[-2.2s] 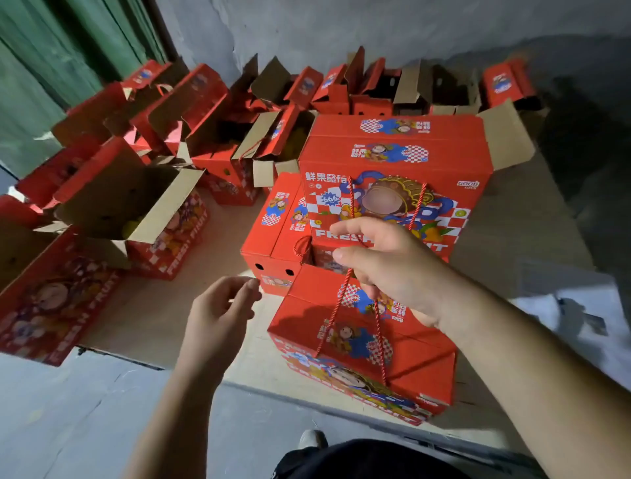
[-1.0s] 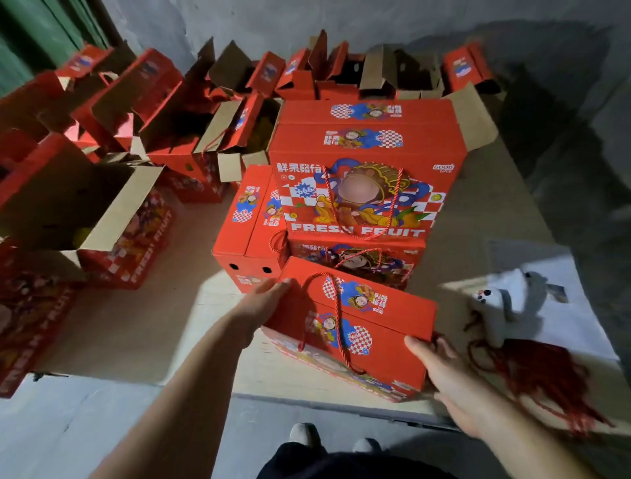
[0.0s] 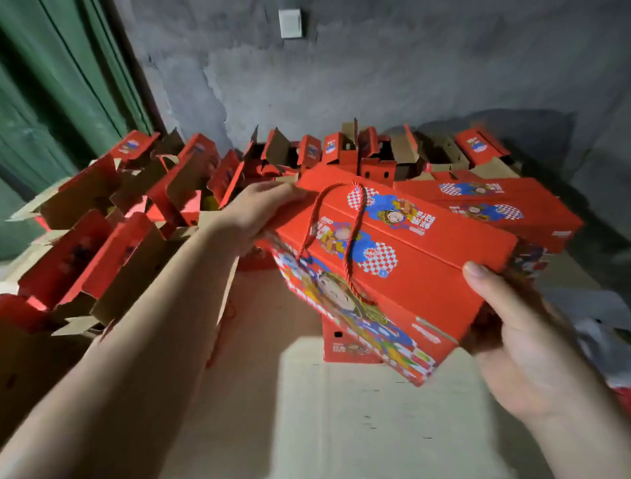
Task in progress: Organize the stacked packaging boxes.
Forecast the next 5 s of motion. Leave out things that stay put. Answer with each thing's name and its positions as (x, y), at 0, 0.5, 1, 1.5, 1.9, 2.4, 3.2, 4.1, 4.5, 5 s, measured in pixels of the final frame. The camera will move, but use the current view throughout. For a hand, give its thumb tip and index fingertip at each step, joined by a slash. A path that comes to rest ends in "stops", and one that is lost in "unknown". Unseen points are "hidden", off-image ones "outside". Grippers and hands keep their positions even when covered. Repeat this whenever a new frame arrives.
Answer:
red fruit gift box with rope handles: (380, 267) (353, 245) (357, 221) (353, 224) stops
smaller red fruit gift box: (494, 186) (494, 186) (494, 186) (494, 186) (494, 186) (471, 207) (472, 246) (474, 265) (481, 242) (604, 238)
left hand: (305, 195)/(307, 198) (324, 241)/(319, 230) (343, 256)/(321, 236) (539, 308)/(556, 297) (612, 290)/(620, 277) (560, 189)/(532, 175) (562, 190)/(533, 176) (559, 193)/(528, 178) (551, 191)/(529, 178) outside/(609, 181)
right hand: (470, 268)/(457, 247) (390, 301)/(407, 282) (399, 291)/(402, 263) (535, 310)/(527, 283) (605, 295)/(607, 274) (557, 209)/(545, 215) (558, 220)/(549, 235) (573, 256)/(556, 262) (596, 223)/(592, 224) unknown

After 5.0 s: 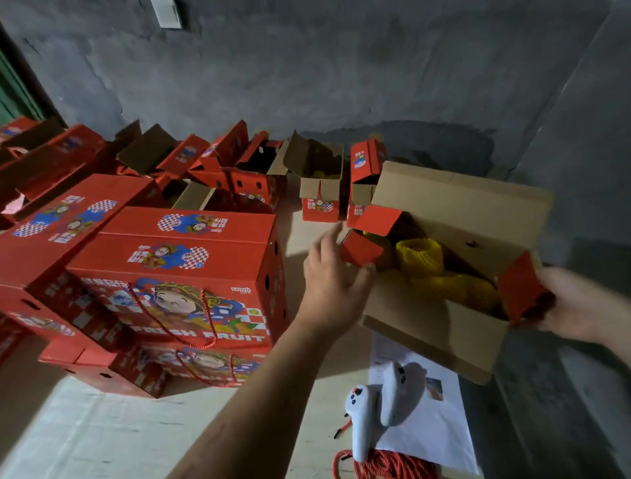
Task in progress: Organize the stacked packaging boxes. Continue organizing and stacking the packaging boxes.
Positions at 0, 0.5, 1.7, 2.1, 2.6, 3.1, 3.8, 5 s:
smaller red fruit gift box: (439, 277) (455, 398) (184, 415) (194, 409) (193, 417) (174, 406) (174, 415) (174, 410)
left hand: (368, 266)/(341, 226) (304, 386)/(314, 354) outside (25, 392)/(47, 393) (16, 390)/(34, 350) outside/(24, 370) (35, 401)/outside (37, 419)/(68, 360)

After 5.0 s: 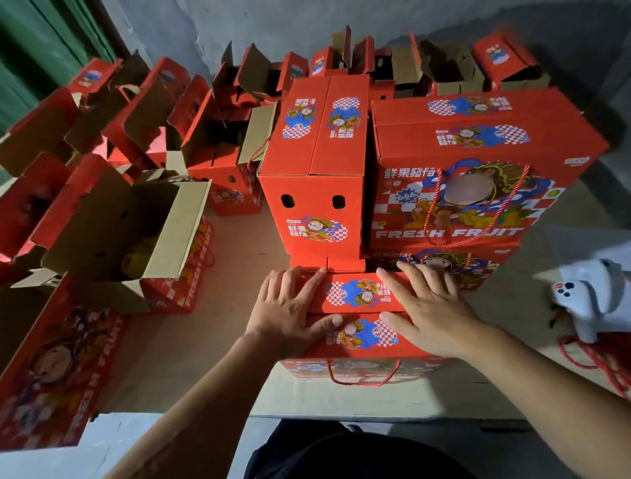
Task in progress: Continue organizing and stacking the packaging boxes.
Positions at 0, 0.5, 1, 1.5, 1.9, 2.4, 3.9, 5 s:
smaller red fruit gift box: (360, 321) (360, 325) (362, 323) (376, 332) (374, 334) (378, 336) (394, 365) (365, 347)
left hand: (338, 314)/(319, 269) (362, 362)/(339, 283) (360, 365)/(339, 288) (356, 332)/(336, 283) (321, 303)/(315, 296) (302, 306)/(311, 293) (435, 276)/(401, 298) (318, 344)/(309, 332)
right hand: (385, 310)/(385, 265) (381, 328)/(389, 271) (385, 303)/(393, 264) (401, 296)/(414, 265) (426, 308)/(431, 300) (438, 294)/(423, 296) (363, 290)/(338, 294) (422, 324)/(432, 325)

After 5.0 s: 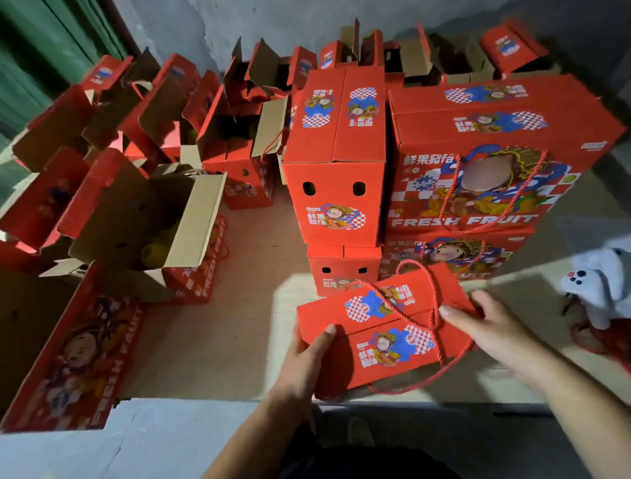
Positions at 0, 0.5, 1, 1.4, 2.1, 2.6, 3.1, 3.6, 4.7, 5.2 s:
smaller red fruit gift box: (385, 331) (219, 304) (242, 293) (243, 291) (249, 285) (245, 255) (245, 231) stops
red fruit gift box with netted fruit: (156, 235) (156, 235) (156, 235) (156, 235) (152, 207) (117, 151) (172, 204) (221, 288) (428, 329) (437, 329)
left hand: (338, 328)/(328, 318) (161, 297)/(170, 290) (200, 286)/(198, 272) (142, 236)/(146, 253) (150, 200)/(151, 202) (87, 156)/(92, 153) (97, 247)/(106, 241) (161, 330)/(178, 322) (345, 304)/(358, 310) (375, 310)/(368, 280)
right hand: (440, 309)/(449, 310) (271, 315)/(281, 285) (276, 316)/(303, 275) (229, 341)/(235, 281) (235, 331)/(238, 269) (236, 285)/(235, 237) (280, 213)/(260, 216) (332, 296)/(333, 291) (501, 345)/(513, 316) (494, 338)/(504, 290)

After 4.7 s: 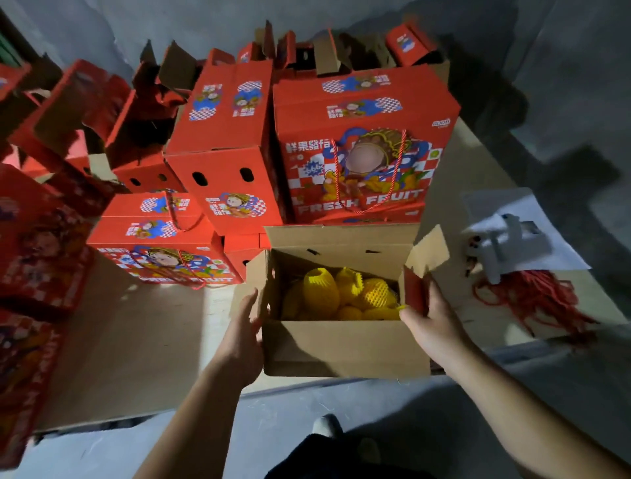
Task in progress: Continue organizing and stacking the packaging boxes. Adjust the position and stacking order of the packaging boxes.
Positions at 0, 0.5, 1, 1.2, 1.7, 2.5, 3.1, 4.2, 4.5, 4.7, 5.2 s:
red fruit gift box with netted fruit: (340, 304) (338, 300) (364, 293) (370, 293) (367, 296) (363, 285) (367, 283) (386, 300) (374, 303) (380, 291) (366, 287)
left hand: (258, 292)/(276, 297) (278, 292)/(274, 265) (307, 305)/(313, 277) (292, 288)/(271, 265) (314, 274)/(301, 250) (365, 325)/(338, 280) (358, 286)/(326, 239) (386, 294)/(337, 266) (371, 307)/(349, 284) (338, 321)/(336, 250) (370, 322)/(334, 282)
right hand: (400, 307)/(410, 280) (383, 301)/(398, 258) (393, 264)/(424, 210) (421, 242)/(407, 230) (448, 293)/(424, 256) (394, 321)/(402, 265) (386, 298)/(389, 227) (345, 254)/(362, 212) (337, 273)/(327, 237) (381, 364)/(389, 281) (409, 331)/(409, 277)

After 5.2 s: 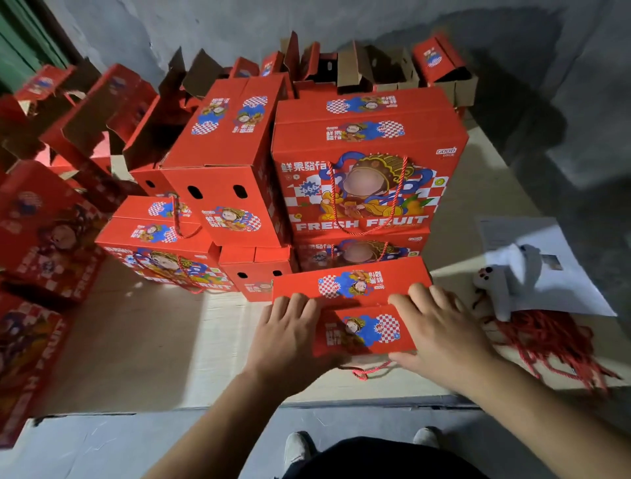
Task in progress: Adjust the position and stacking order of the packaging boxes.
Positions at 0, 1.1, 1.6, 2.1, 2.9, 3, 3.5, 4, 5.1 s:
left hand: (352, 354)/(322, 306) (323, 298)/(315, 279) (319, 310)/(274, 303) (335, 305)/(331, 255) (334, 293)/(320, 265) (348, 318)/(324, 283) (353, 362)/(323, 305) (325, 315)/(300, 269) (343, 350)/(315, 297)
right hand: (395, 368)/(401, 309) (385, 291)/(393, 264) (391, 273)/(400, 269) (381, 298)/(377, 251) (372, 299)/(373, 251) (368, 338)/(367, 272) (379, 358)/(386, 306) (385, 303)/(396, 248) (363, 355)/(381, 301)

